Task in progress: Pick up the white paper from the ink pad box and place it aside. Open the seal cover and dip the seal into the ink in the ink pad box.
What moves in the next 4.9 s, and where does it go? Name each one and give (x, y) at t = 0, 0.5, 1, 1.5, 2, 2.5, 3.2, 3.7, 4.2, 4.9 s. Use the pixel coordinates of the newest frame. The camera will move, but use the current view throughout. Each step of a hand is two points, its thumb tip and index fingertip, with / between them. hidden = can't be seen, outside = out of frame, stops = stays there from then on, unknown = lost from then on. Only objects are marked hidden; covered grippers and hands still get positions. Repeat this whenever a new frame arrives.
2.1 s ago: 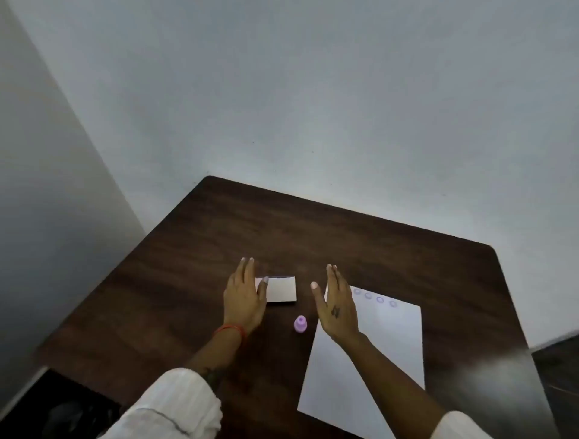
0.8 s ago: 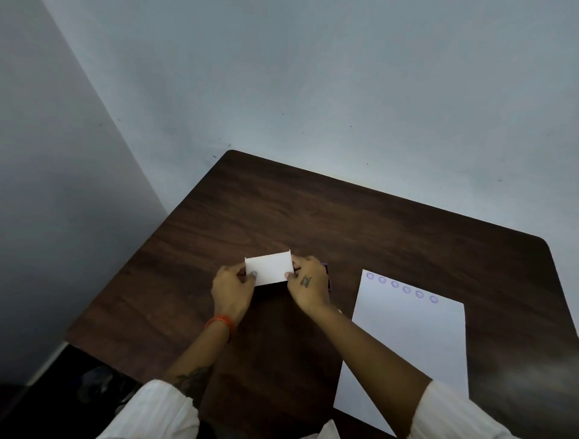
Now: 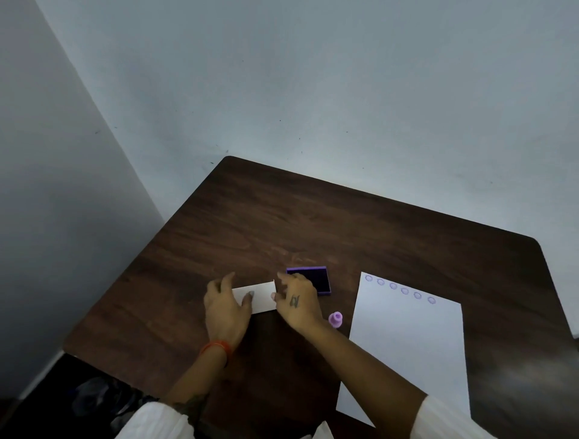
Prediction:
small pink seal stamp: (336, 318) (336, 318) (340, 313) (347, 307) (347, 307) (348, 300) (360, 304) (363, 305) (357, 293) (324, 271)
round pink seal cap: (335, 323) (335, 323) (338, 319) (338, 310) (337, 307) (338, 300) (334, 311) (335, 320) (329, 321) (329, 321)
left hand: (251, 292)/(231, 272) (337, 328)/(332, 293) (339, 315)/(340, 306) (342, 312)/(342, 299) (343, 310)/(341, 297) (343, 303)/(340, 289) (337, 318)/(336, 300) (339, 328)/(336, 311) (323, 319)/(322, 293) (297, 293)/(287, 259)
right hand: (272, 292)/(279, 270) (333, 310)/(341, 297) (338, 310)/(335, 310) (342, 302)/(345, 301) (341, 302)/(343, 299) (341, 296)/(342, 294) (365, 306)/(360, 300) (366, 310)/(361, 300) (363, 299)/(360, 291) (329, 275)/(327, 266)

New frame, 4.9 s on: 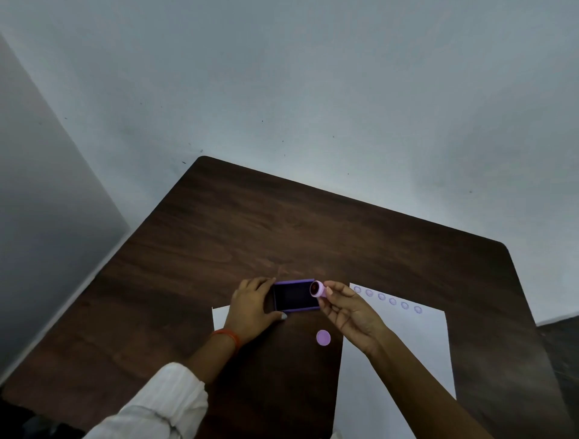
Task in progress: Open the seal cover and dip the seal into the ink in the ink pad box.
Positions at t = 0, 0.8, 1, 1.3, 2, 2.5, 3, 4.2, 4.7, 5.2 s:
small pink seal stamp: (318, 289) (286, 298) (286, 298) (285, 299) (283, 293) (283, 291) (284, 303) (295, 299) (298, 298) (307, 295)
right hand: (323, 293)/(321, 284) (286, 298)/(283, 286) (285, 298)/(282, 284) (288, 299)/(281, 286) (282, 297)/(279, 284) (283, 291)/(280, 283) (285, 301)/(279, 293) (295, 297)/(293, 292) (296, 293)/(292, 292) (308, 291)/(304, 286)

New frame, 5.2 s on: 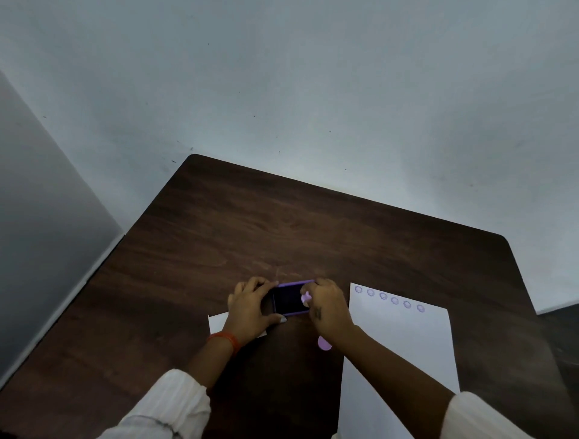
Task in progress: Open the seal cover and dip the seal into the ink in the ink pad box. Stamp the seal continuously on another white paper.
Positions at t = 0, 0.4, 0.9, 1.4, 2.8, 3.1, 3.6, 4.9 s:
small pink seal stamp: (307, 298) (308, 296) (314, 297) (308, 295) (302, 284) (290, 293) (289, 293) (478, 336)
left hand: (285, 316)/(277, 277) (285, 316)/(277, 277) (284, 315)/(276, 276) (285, 315)/(276, 277) (285, 315)/(276, 277) (285, 315)/(276, 277) (285, 316)/(276, 278) (397, 332)/(386, 289)
right hand: (307, 294)/(303, 288) (307, 290)/(304, 291) (314, 295)/(311, 290) (306, 288)/(305, 287) (302, 278)/(299, 280) (292, 287)/(288, 283) (288, 290)/(284, 282) (481, 340)/(470, 330)

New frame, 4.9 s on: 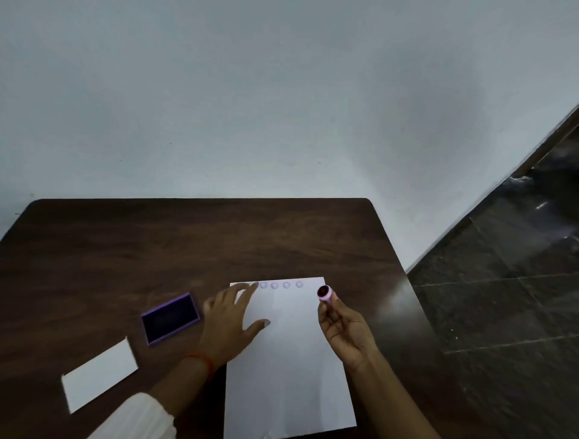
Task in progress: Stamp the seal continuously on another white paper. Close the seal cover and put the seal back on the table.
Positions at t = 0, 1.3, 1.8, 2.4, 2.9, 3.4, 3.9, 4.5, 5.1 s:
small pink seal stamp: (326, 293) (312, 276) (310, 277) (310, 278) (310, 278) (328, 266) (317, 312) (279, 346) (270, 352)
left hand: (268, 315)/(254, 278) (297, 305)/(292, 271) (298, 303)/(292, 270) (298, 304)/(293, 270) (298, 303)/(293, 270) (299, 299)/(291, 265) (245, 328)/(228, 293) (211, 369)/(199, 337) (212, 366)/(208, 349)
right hand: (327, 296)/(320, 290) (308, 274)/(311, 272) (307, 279)/(311, 273) (309, 282)/(308, 274) (312, 281)/(308, 273) (324, 267)/(325, 263) (317, 318)/(310, 313) (283, 351)/(274, 347) (274, 357)/(266, 349)

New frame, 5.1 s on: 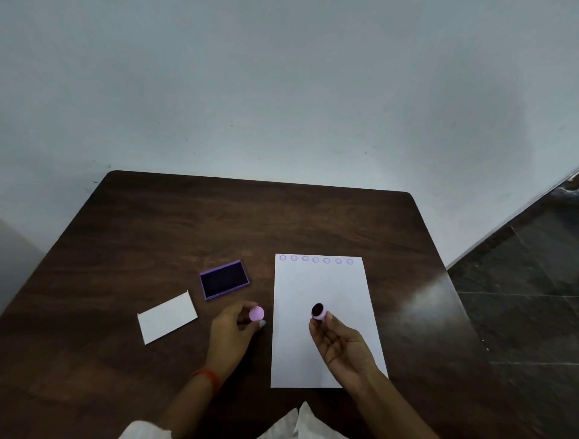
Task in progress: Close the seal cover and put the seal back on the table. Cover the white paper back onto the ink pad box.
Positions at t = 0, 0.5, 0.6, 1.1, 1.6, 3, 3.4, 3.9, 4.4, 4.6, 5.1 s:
small white paper card: (167, 317) (167, 317) (167, 317) (167, 317) (167, 317) (167, 317) (167, 317) (170, 315) (218, 279) (226, 281) (226, 285)
small pink seal stamp: (319, 311) (286, 314) (286, 315) (284, 320) (284, 318) (250, 304) stops
round pink seal cap: (256, 313) (271, 319) (270, 319) (273, 322) (273, 321) (250, 310) stops
left hand: (262, 321)/(260, 307) (276, 324)/(275, 305) (277, 325)/(276, 304) (278, 332)/(279, 315) (276, 329)/(276, 313) (227, 327)/(215, 302) (158, 313)/(144, 295) (158, 319)/(135, 313) (197, 288)/(187, 273) (205, 291)/(199, 276) (204, 293)/(196, 277)
right hand: (322, 317)/(314, 310) (280, 311)/(285, 302) (279, 312)/(283, 303) (277, 316)/(279, 308) (275, 316)/(278, 304) (239, 303)/(250, 291) (187, 306)/(195, 287) (184, 312)/(187, 292) (234, 274)/(237, 261) (242, 275)/(247, 264) (239, 279)/(246, 273)

